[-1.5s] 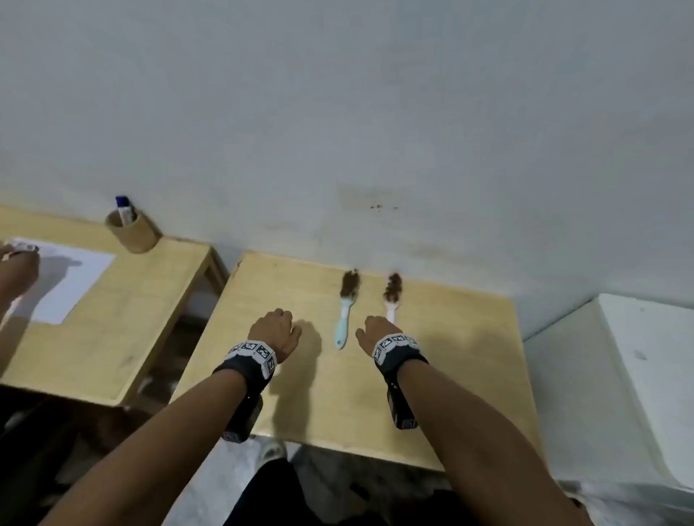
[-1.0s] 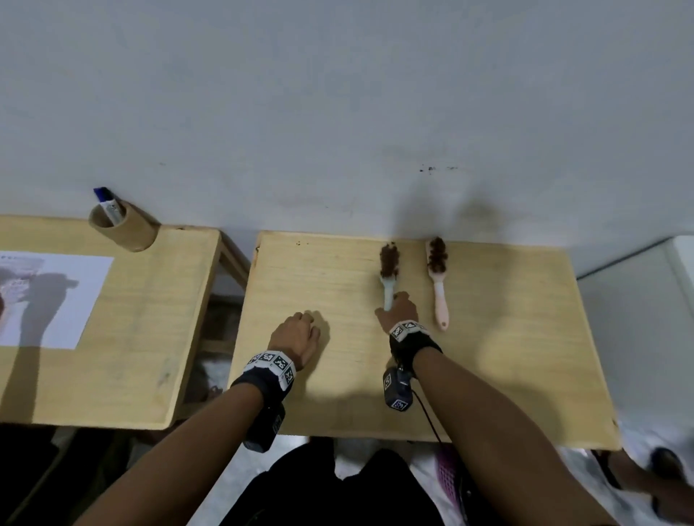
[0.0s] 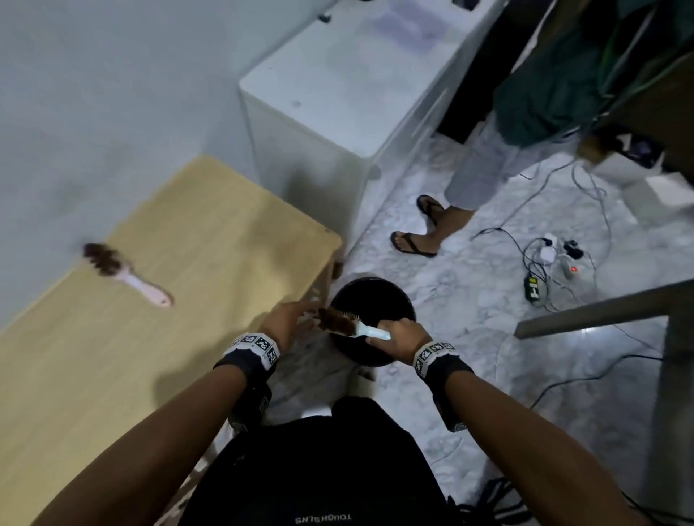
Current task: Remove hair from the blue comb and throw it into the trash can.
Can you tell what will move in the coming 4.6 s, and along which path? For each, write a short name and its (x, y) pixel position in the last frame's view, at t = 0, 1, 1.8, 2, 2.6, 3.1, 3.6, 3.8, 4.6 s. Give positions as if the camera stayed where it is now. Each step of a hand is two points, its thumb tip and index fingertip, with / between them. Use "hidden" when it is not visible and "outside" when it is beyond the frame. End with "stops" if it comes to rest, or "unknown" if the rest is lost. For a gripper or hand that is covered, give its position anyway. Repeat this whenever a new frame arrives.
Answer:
light blue comb: (354, 328) (446, 286) (450, 263) (458, 261) (494, 249) (453, 275) (469, 262) (468, 259) (460, 250)
clump of brown hair: (336, 321) (428, 278) (431, 249) (439, 246) (481, 231) (438, 264) (447, 254) (446, 253) (438, 250)
left hand: (317, 321)/(319, 306) (397, 269)/(401, 272) (420, 258)/(406, 237) (405, 265)/(401, 258) (402, 290)/(400, 286) (429, 283)/(430, 247) (405, 266)/(406, 268) (390, 285)/(390, 285) (436, 266)/(443, 261)
right hand: (369, 339)/(382, 336) (460, 299)/(464, 295) (458, 278)/(462, 273) (467, 275)/(473, 271) (498, 267)/(506, 267) (465, 292)/(471, 289) (478, 278)/(486, 275) (479, 273)/(486, 268) (473, 268)/(476, 255)

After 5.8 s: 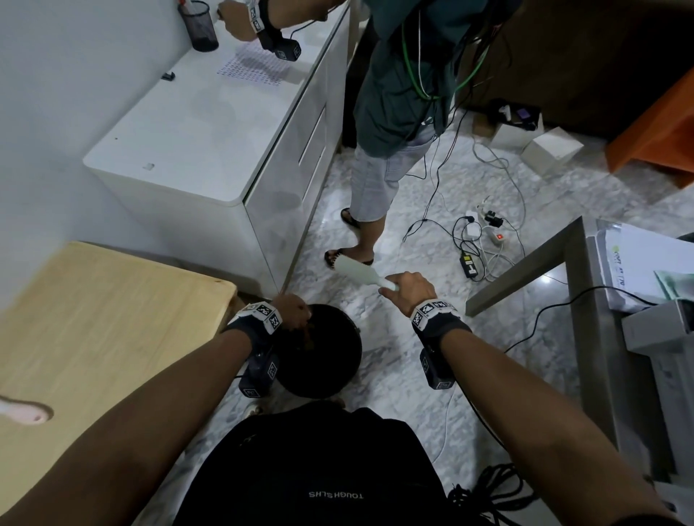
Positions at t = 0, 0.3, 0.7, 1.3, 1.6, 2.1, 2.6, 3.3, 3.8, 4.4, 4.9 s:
light blue comb: (364, 274) (362, 282) (345, 270) (315, 244) (314, 246) (316, 258) (328, 260) (330, 280) (306, 282) stops
left hand: (308, 318)/(305, 326) (308, 317)/(311, 309) (328, 285)/(300, 263) (313, 247)/(283, 231) (293, 238)/(281, 232) (272, 239)/(275, 246) (271, 248)/(276, 251) (302, 303)/(284, 283) (310, 276)/(287, 266) (276, 260)/(277, 258) (269, 261)/(267, 263)
right hand: (381, 290)/(387, 294) (380, 296)/(385, 301) (360, 288)/(362, 284) (334, 268)/(337, 267) (333, 268)/(336, 269) (332, 276)/(339, 275) (346, 276)/(352, 279) (344, 298)/(352, 303) (317, 298)/(320, 297) (310, 301)/(315, 297) (315, 307)/(321, 304)

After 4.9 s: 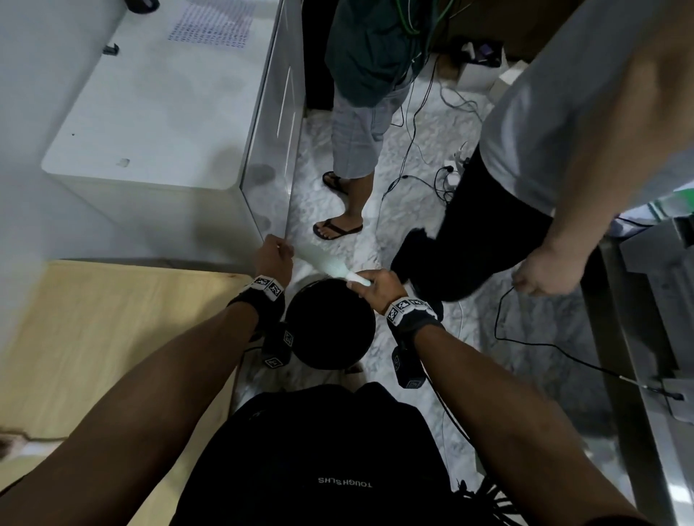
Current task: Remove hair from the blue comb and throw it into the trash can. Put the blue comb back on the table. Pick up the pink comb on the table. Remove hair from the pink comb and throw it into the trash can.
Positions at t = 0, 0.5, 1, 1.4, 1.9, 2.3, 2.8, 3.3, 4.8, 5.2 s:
light blue comb: (330, 266) (331, 271) (328, 265) (331, 271) (368, 278) (370, 281) (259, 266) (38, 461) outside outside
pink comb: (27, 447) (27, 447) (27, 447) (27, 447) (27, 447) (27, 447) (27, 447) (27, 447) (217, 346) (323, 286)
clump of brown hair: (4, 446) (4, 446) (4, 446) (4, 446) (4, 446) (4, 446) (4, 446) (4, 446) (192, 358) (302, 289)
left hand: (287, 247)/(284, 250) (332, 264)/(295, 242) (312, 248)/(296, 245) (298, 247)/(297, 253) (310, 267)/(310, 274) (333, 285)/(328, 293) (237, 310)/(230, 313) outside (149, 382)/(142, 355) (284, 293)/(289, 285)
right hand: (346, 286)/(349, 281) (347, 286)/(349, 284) (347, 280)/(347, 276) (351, 288)/(352, 282) (386, 294)/(389, 291) (390, 297)/(393, 294) (287, 279)/(286, 272) (62, 476)/(69, 459) (237, 353)/(241, 338) (348, 293)/(351, 285)

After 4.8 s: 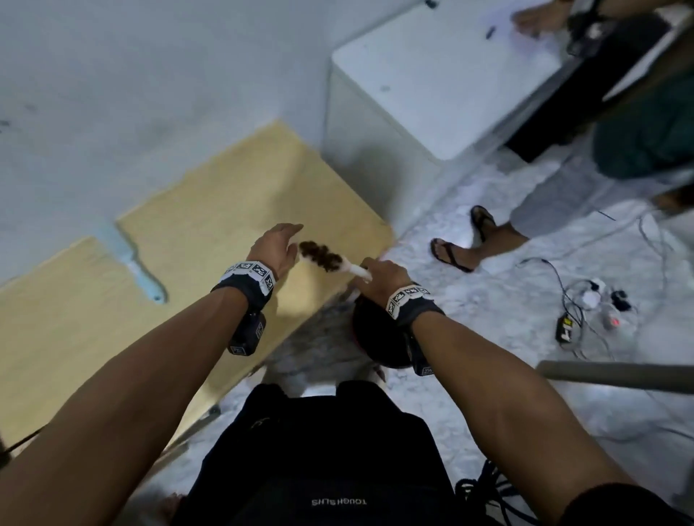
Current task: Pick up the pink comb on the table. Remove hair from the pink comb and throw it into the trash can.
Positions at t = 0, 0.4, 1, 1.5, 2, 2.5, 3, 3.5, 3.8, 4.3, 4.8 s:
pink comb: (337, 264) (449, 288) (475, 322) (489, 317) (505, 321) (547, 325) (497, 316) (485, 310) (486, 311) (488, 311) (525, 336)
clump of brown hair: (320, 256) (438, 276) (474, 309) (494, 305) (506, 309) (555, 310) (503, 304) (487, 296) (488, 294) (489, 299) (532, 327)
left hand: (293, 247)/(300, 226) (425, 266)/(430, 264) (471, 289)/(468, 290) (479, 275)/(478, 277) (456, 259)/(451, 261) (431, 276)/(422, 273) (442, 283)/(430, 289) (477, 293)/(483, 283) (485, 293)/(474, 283) (471, 278)/(472, 280) (425, 248)/(421, 246)
right hand: (357, 279)/(364, 271) (471, 308)/(475, 305) (498, 348)/(501, 342) (510, 346)/(511, 345) (524, 348)/(527, 352) (553, 351)/(556, 356) (513, 344)/(516, 348) (502, 337)/(505, 335) (506, 335)/(509, 334) (506, 335)/(508, 334) (536, 362)/(539, 367)

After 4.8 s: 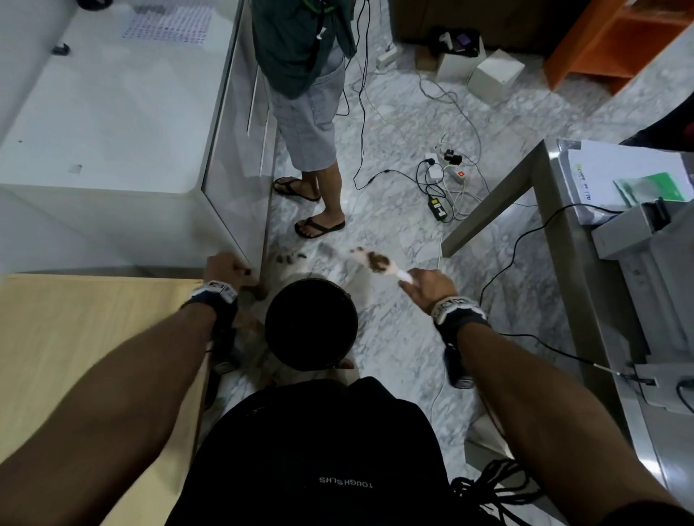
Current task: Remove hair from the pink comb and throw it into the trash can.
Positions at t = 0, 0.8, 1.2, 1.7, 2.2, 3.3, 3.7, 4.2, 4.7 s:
pink comb: (384, 266) (347, 269) (339, 267) (383, 287) (368, 264) (340, 245) (343, 247) (369, 232) (360, 239)
clump of brown hair: (376, 260) (339, 265) (330, 264) (375, 287) (359, 263) (333, 245) (334, 247) (267, 261) (282, 277)
left hand: (247, 271)/(245, 271) (282, 285)/(286, 281) (313, 276)/(312, 274) (309, 262)/(311, 264) (304, 294)/(302, 284) (328, 251)/(323, 243) (311, 248)/(313, 244) (271, 268)/(265, 267) (289, 288)/(288, 285)
right hand: (401, 282)/(408, 282) (368, 281)/(374, 275) (361, 278)/(367, 272) (404, 289)/(407, 281) (390, 274)/(395, 270) (363, 262)/(366, 257) (365, 265)/(368, 260) (389, 255)/(396, 255) (380, 261)/(387, 259)

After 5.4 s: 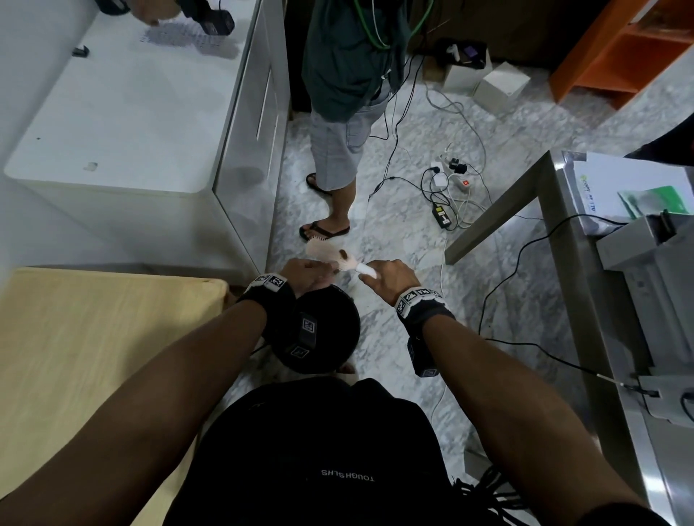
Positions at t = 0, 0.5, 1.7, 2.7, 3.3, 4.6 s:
pink comb: (340, 258) (373, 254) (352, 270) (320, 245) (320, 246) (323, 238)
left hand: (339, 269)/(330, 279) (294, 277)/(290, 277) (323, 292)/(306, 271) (320, 249)/(296, 228) (280, 228)/(285, 231) (311, 228)/(294, 221)
right hand: (362, 277)/(368, 275) (392, 273)/(401, 274) (372, 286)/(379, 284) (339, 269)/(344, 274) (339, 268)/(343, 270) (345, 258)/(351, 255)

